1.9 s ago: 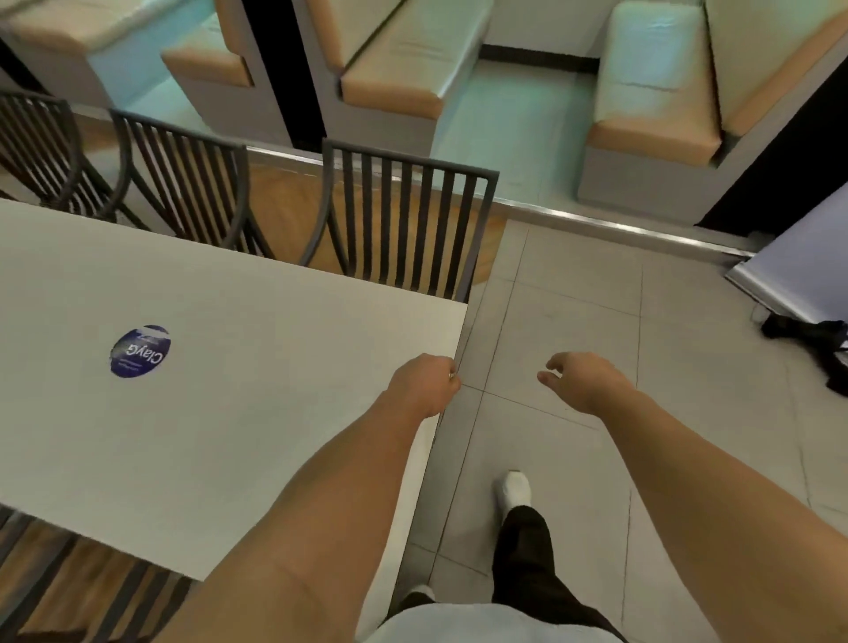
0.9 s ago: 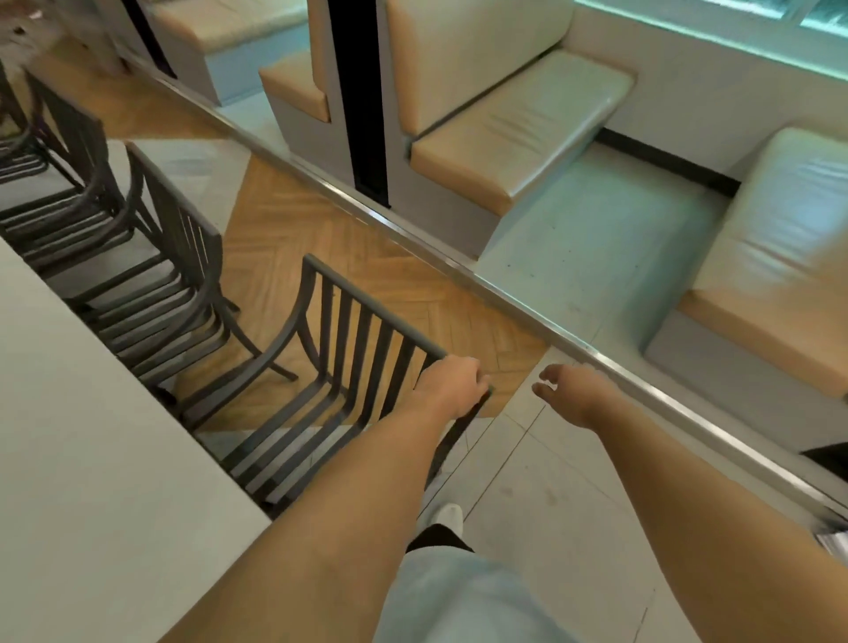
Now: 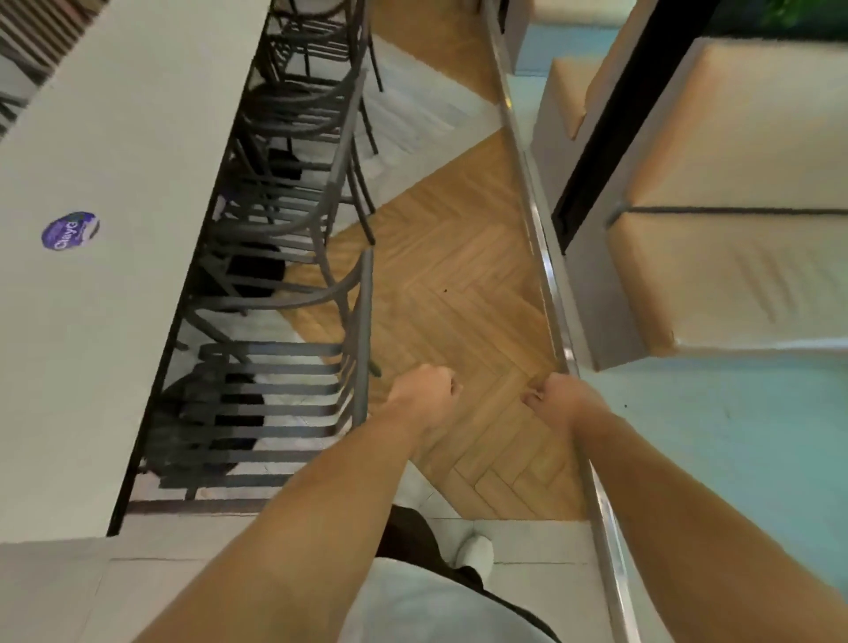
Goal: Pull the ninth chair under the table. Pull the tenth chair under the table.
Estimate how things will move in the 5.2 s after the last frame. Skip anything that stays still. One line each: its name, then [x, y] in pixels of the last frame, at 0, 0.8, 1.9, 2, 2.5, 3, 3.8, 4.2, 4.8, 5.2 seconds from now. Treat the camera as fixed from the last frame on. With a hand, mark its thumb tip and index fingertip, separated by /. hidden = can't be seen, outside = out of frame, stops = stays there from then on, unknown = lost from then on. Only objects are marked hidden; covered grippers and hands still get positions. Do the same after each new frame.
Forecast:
dark gray slatted armchair: [292, 391] [292, 391] [304, 389] [303, 389] [308, 367] [283, 370] [282, 381] [280, 384] [268, 403] [268, 403]
left hand: [457, 381]/[448, 391] [317, 347]/[318, 354] [361, 427]/[354, 426] [360, 429]/[354, 426] [366, 392]/[363, 394] [328, 394]/[323, 395] [305, 402]/[304, 401] [323, 368]/[302, 394] [295, 241]/[297, 258] [323, 168]/[316, 184]
right hand: [522, 394]/[529, 392] [348, 295]/[349, 289] [368, 319]/[363, 324] [367, 318]/[363, 322] [377, 292]/[374, 296] [339, 290]/[334, 294] [322, 300]/[318, 302] [327, 311]/[316, 305] [316, 167]/[319, 171] [354, 115]/[346, 113]

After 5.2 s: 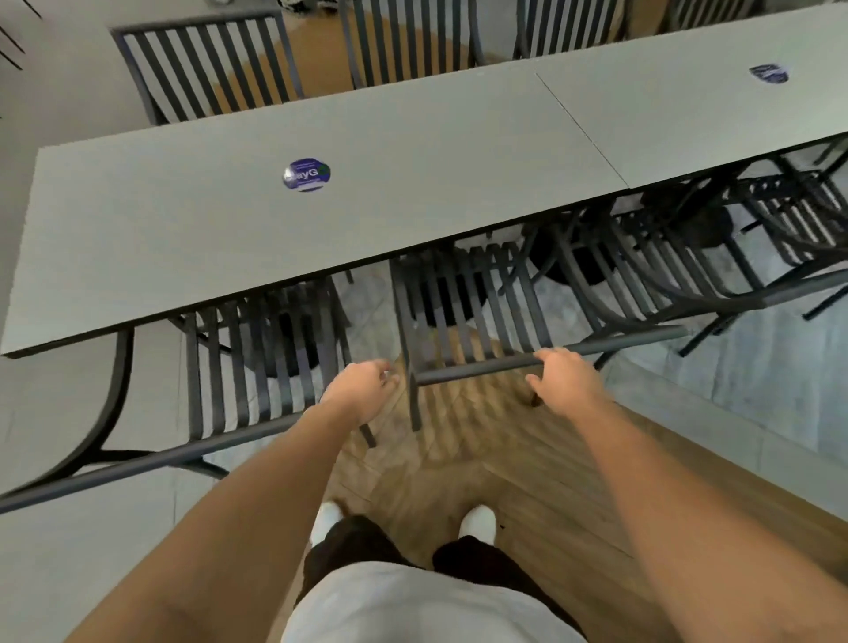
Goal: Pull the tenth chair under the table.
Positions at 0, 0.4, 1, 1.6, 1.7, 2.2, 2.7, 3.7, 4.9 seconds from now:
dark gray slatted armchair: [484, 325] [489, 324] [486, 329] [505, 335] [505, 333] [499, 316] [499, 317] [505, 305] [505, 305]
dark gray slatted armchair: [656, 265] [656, 265] [656, 265] [656, 265] [656, 265] [656, 265] [656, 265] [656, 265] [687, 277]
left hand: [397, 373]/[391, 367] [470, 360]/[470, 342] [467, 371]/[466, 366] [501, 391]/[500, 391] [499, 387]/[498, 387] [488, 353]/[488, 353] [515, 353]/[495, 351] [760, 258]/[738, 267] [792, 301]/[785, 306]
right hand: [530, 371]/[540, 354] [574, 363]/[581, 340] [591, 354]/[583, 347] [636, 346]/[627, 350] [634, 342]/[624, 347] [617, 312]/[608, 316] [607, 324]/[604, 316] [840, 254]/[835, 256] outside

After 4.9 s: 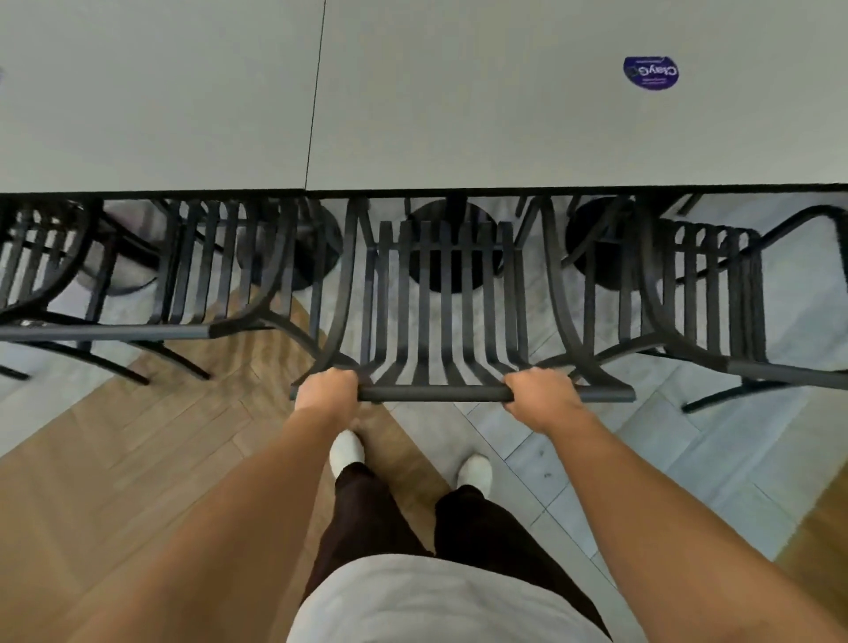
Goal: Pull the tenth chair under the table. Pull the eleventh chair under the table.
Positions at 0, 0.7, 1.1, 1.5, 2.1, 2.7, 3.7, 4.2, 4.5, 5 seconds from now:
dark gray slatted armchair: [450, 318] [465, 313] [463, 296] [463, 300] [469, 289] stops
dark gray slatted armchair: [716, 302] [716, 302] [716, 302] [716, 302] [716, 302] [801, 310] [796, 319] [820, 311] [808, 287] [798, 287]
left hand: [344, 394]/[347, 396] [378, 367]/[379, 368] [372, 333]/[375, 335] [395, 344]/[381, 339] [573, 304]/[557, 301] [806, 359]/[773, 353] [785, 385]/[773, 386] [825, 380]/[812, 381] [816, 343]/[806, 346] [821, 338]/[805, 339]
right hand: [505, 400]/[509, 389] [535, 381]/[533, 373] [531, 340]/[528, 340] [519, 349]/[526, 342] [672, 333]/[681, 330] outside outside outside outside outside

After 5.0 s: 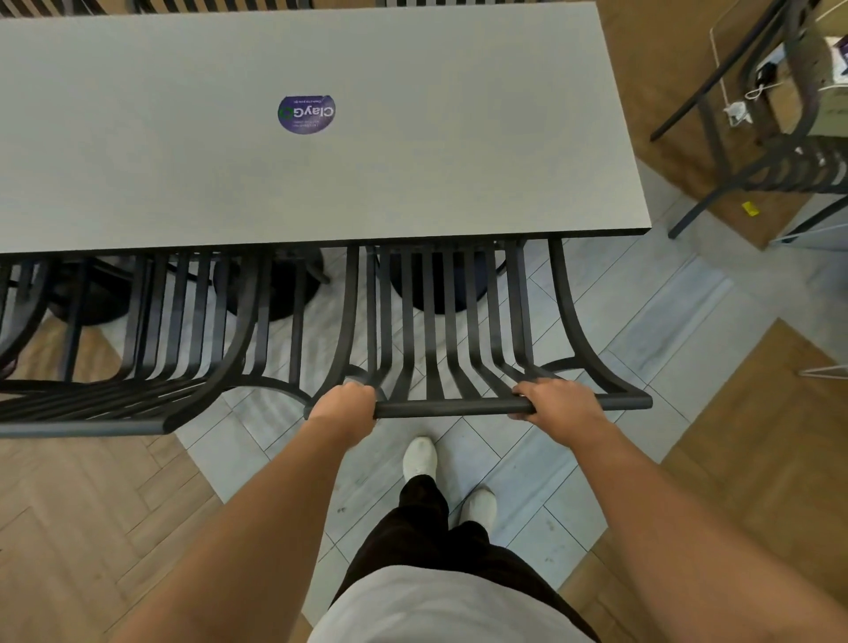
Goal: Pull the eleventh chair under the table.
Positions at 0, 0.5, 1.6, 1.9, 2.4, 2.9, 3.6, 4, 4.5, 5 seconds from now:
dark gray slatted armchair: [450, 338] [485, 191] stops
left hand: [374, 412]/[366, 412] [464, 354]/[440, 359] [741, 186]/[715, 205] [710, 101]/[688, 120] outside/[662, 1] outside outside outside outside outside
right hand: [509, 413]/[517, 393] [578, 349]/[587, 346] [794, 203]/[785, 205] [762, 110]/[755, 117] outside outside outside outside outside outside

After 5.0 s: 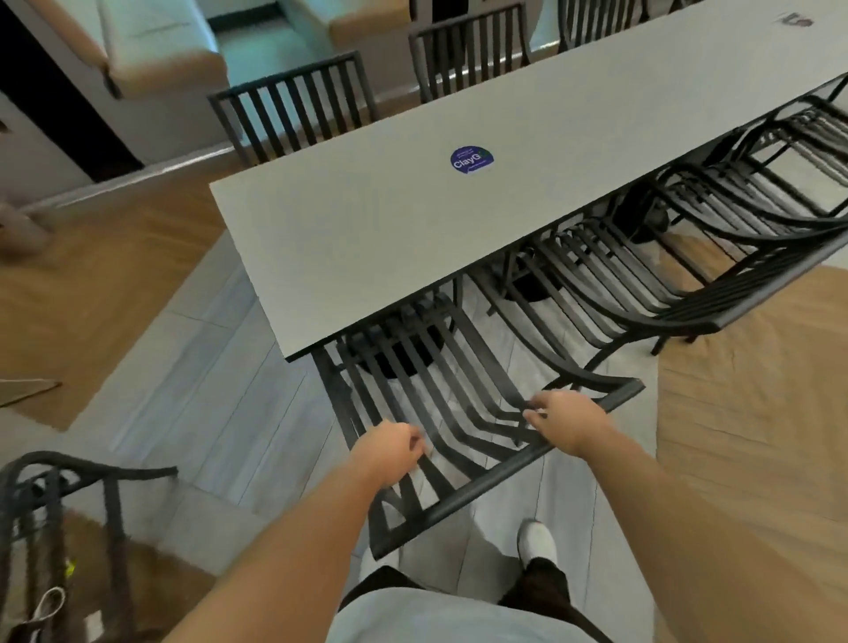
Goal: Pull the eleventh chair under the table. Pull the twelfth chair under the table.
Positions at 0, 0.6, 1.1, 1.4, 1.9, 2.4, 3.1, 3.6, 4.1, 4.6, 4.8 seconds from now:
dark gray slatted armchair: [450, 404] [455, 406] [477, 412] [469, 397] [443, 378] [440, 377] [409, 377] stops
dark gray slatted armchair: [623, 285] [623, 285] [623, 285] [623, 285] [623, 285] [623, 285] [623, 285] [623, 285] [662, 273] [656, 279] [656, 281]
left hand: [423, 438]/[422, 442] [467, 502]/[459, 499] [487, 508]/[488, 499] [479, 486]/[481, 478] [448, 444]/[452, 439] [446, 439]/[446, 435] [553, 335]/[541, 345] [701, 299]/[687, 314] [756, 292]/[733, 304] [750, 308]/[727, 310] [740, 310]/[723, 313]
right hand: [525, 411]/[532, 405] [575, 426]/[570, 425] [610, 427]/[600, 424] [599, 409]/[587, 406] [568, 376]/[558, 376] [559, 369]/[546, 365] [637, 326]/[634, 319] [780, 293]/[768, 279] [818, 271]/[799, 254] [819, 262]/[805, 260] [821, 257]/[814, 260]

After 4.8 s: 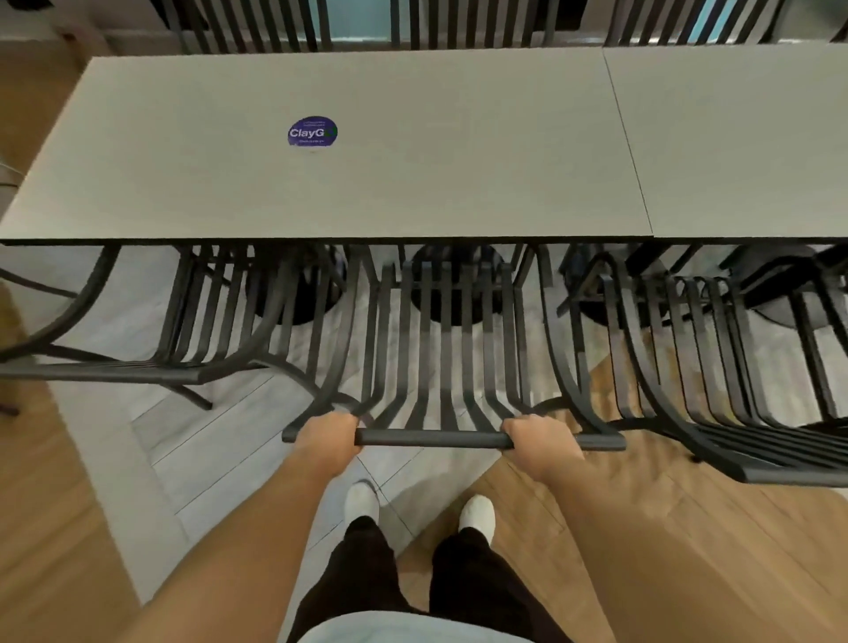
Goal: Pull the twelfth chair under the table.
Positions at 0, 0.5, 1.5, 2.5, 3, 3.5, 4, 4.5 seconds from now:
dark gray slatted armchair: [448, 365] [471, 372] [467, 339] [461, 317] stops
left hand: [359, 437]/[354, 430] [380, 445]/[383, 443] [389, 376]/[389, 376] [626, 354]/[612, 358] [794, 405]/[767, 404] [828, 422]/[797, 417] outside outside
right hand: [504, 442]/[506, 440] [549, 451]/[546, 447] [538, 374]/[532, 369] [729, 383]/[725, 400] outside outside outside outside

